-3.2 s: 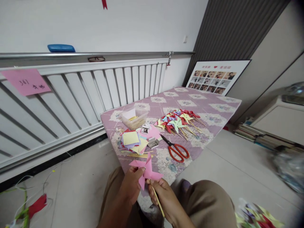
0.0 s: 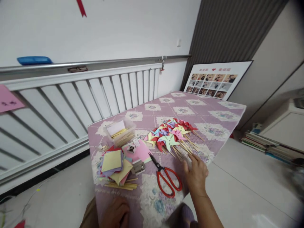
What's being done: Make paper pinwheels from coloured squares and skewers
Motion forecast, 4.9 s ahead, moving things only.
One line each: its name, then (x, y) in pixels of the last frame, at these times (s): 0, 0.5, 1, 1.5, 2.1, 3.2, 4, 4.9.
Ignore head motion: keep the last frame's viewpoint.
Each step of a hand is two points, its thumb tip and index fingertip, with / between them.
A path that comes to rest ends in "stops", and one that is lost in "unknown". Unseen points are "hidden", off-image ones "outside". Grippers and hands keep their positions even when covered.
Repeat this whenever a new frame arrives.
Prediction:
yellow paper square: (112, 160) (112, 160) (112, 160) (112, 160) (112, 157) (104, 152) (128, 209) (127, 202)
right hand: (186, 161)/(188, 155) (140, 190)/(138, 183) (138, 187)/(137, 185) (138, 187)/(136, 185) (138, 186)/(137, 185) (138, 187)/(137, 186) (136, 189)/(134, 189) (129, 205)/(129, 207)

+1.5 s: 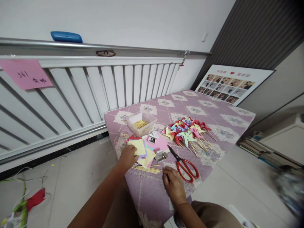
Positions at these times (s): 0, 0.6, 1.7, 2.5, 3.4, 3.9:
yellow paper square: (137, 147) (137, 146) (131, 141) (156, 189) (156, 185) (156, 184)
left hand: (137, 156)/(138, 152) (137, 153)/(137, 155) (131, 142)/(133, 143) (144, 195)/(152, 193) (149, 190)/(146, 177) (155, 186)/(155, 181)
right hand: (165, 174)/(163, 172) (165, 173)/(163, 172) (166, 174)/(163, 173) (166, 175)/(162, 175) (165, 187)/(162, 189) (163, 187)/(160, 187)

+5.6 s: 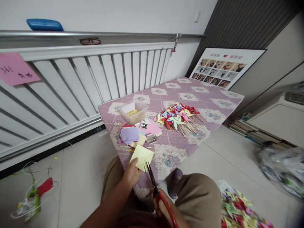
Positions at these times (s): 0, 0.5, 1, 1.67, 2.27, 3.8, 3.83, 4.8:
yellow paper square: (142, 158) (142, 157) (142, 158) (142, 158) (142, 158) (144, 178) (144, 179) (150, 168)
red-handled scissors: (157, 193) (156, 191) (154, 188) (154, 188) (155, 188) (160, 176) (159, 176) (166, 173)
left hand: (139, 158)/(140, 155) (138, 158)/(140, 155) (139, 158)/(141, 156) (139, 158)/(141, 156) (139, 158)/(141, 156) (141, 171)/(145, 170) (142, 172)/(146, 172) (143, 169)/(148, 166)

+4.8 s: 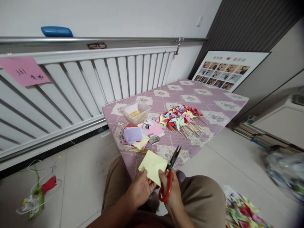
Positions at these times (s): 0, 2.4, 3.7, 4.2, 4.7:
yellow paper square: (153, 167) (136, 154) stops
red-handled scissors: (169, 172) (149, 187) hidden hidden (165, 174)
left hand: (146, 168)/(151, 165) (134, 154)/(135, 152) (135, 154)/(139, 154) unknown
right hand: (160, 169)/(162, 166) (146, 192)/(143, 187) unknown

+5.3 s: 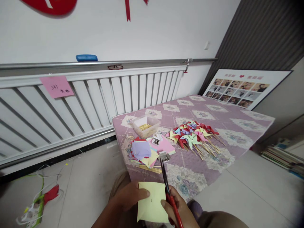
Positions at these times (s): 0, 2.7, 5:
yellow paper square: (152, 201) (143, 170) (144, 170)
red-handled scissors: (169, 195) (157, 214) (159, 215)
left hand: (151, 194)/(158, 192) (142, 171)/(141, 167) (143, 172)/(145, 171)
right hand: (159, 198)/(158, 188) (154, 219)/(149, 210) (155, 223)/(151, 214)

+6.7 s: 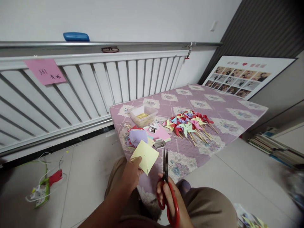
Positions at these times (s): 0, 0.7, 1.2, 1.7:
red-handled scissors: (166, 181) (153, 190) (156, 189) (156, 189)
right hand: (163, 182)/(158, 175) (151, 194)/(146, 189) (152, 193)/(147, 187) (151, 193)/(148, 187)

